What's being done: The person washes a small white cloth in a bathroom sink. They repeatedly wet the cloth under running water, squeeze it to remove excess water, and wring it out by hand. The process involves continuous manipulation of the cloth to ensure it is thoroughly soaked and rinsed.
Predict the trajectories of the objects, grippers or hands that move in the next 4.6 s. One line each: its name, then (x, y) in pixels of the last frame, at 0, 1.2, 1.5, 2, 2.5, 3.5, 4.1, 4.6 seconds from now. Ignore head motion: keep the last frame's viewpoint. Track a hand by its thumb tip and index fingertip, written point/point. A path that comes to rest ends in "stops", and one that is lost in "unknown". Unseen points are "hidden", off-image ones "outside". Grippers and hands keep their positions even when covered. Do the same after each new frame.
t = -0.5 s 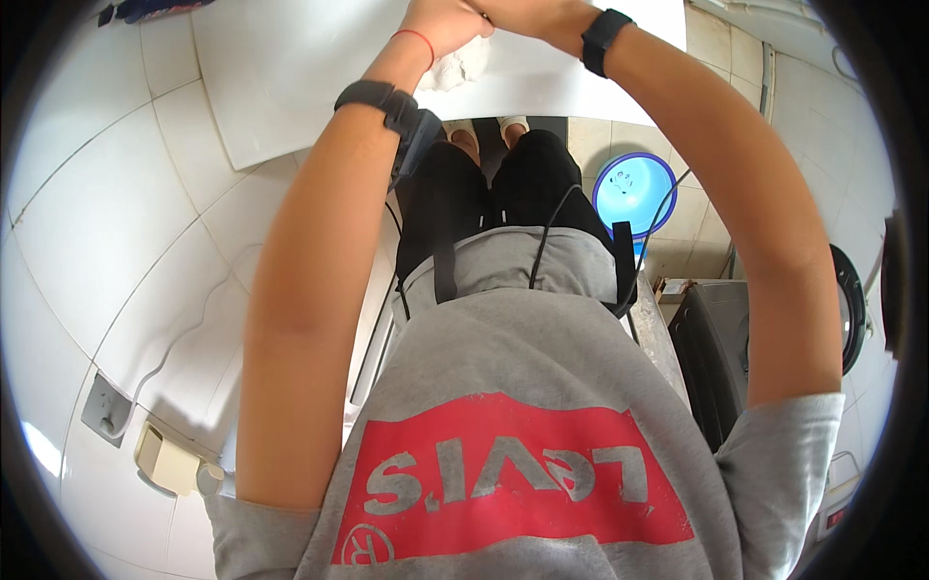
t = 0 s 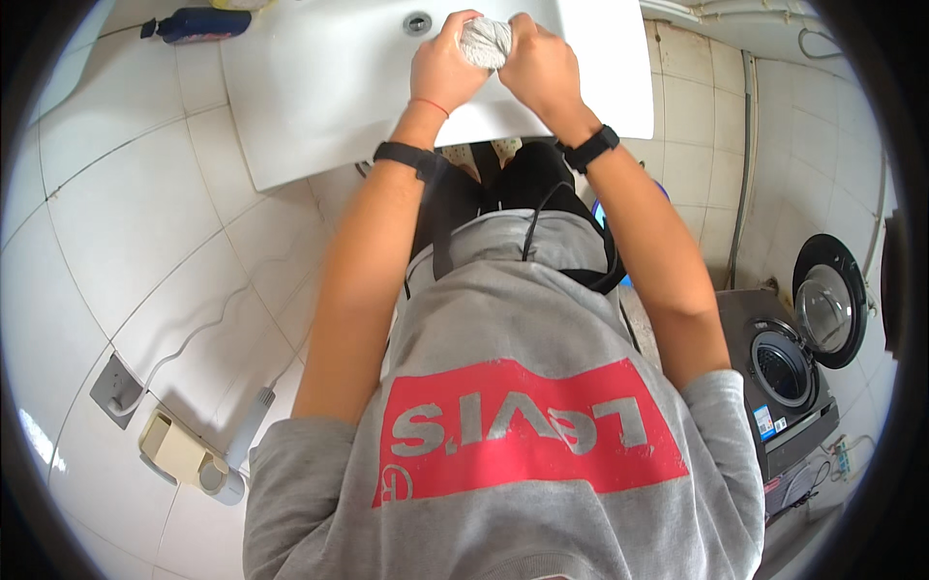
small white cloth: (485, 42) (498, 44) (496, 43) (499, 44) (501, 44) (504, 61) (466, 52) (464, 37)
left hand: (494, 56)/(477, 23) (499, 44)/(493, 24) (480, 35)/(470, 32) (469, 20)/(466, 24) (473, 50)/(472, 23) (498, 20)/(501, 37) (462, 37)/(472, 26) (398, 104)/(382, 69)
right hand: (507, 55)/(515, 39) (516, 28)/(550, 9) (510, 50)/(538, 32) (515, 63)/(541, 26) (536, 64)/(557, 25) (505, 53)/(515, 13) (493, 56)/(499, 23) (491, 57)/outside

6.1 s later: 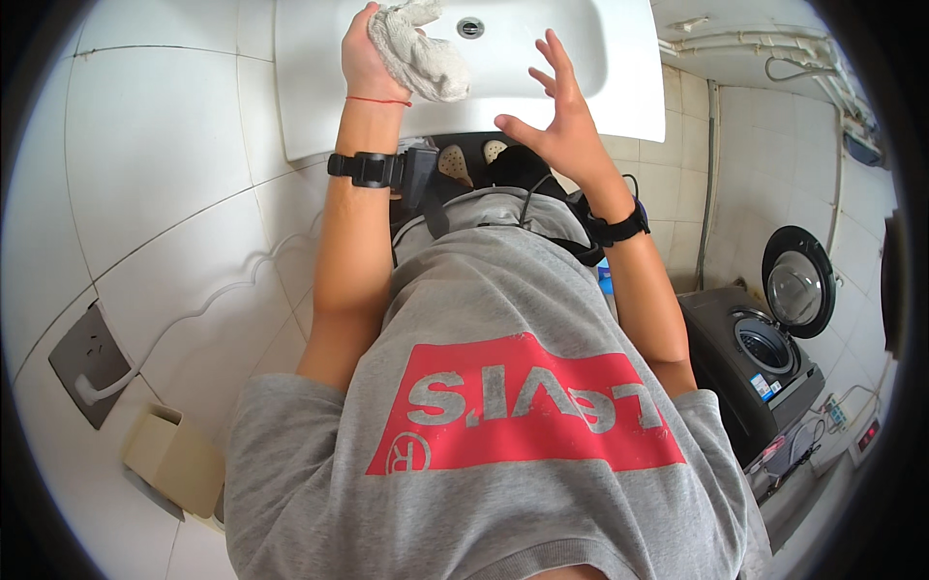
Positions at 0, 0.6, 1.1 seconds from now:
small white cloth: (417, 52) (472, 43) (430, 127)
left hand: (370, 9)/(402, 8) (457, 24)/(475, 12) (455, 165)/(445, 130)
right hand: (497, 123)/(547, 35) (503, 84)/(499, 74) (473, 183)/(482, 193)

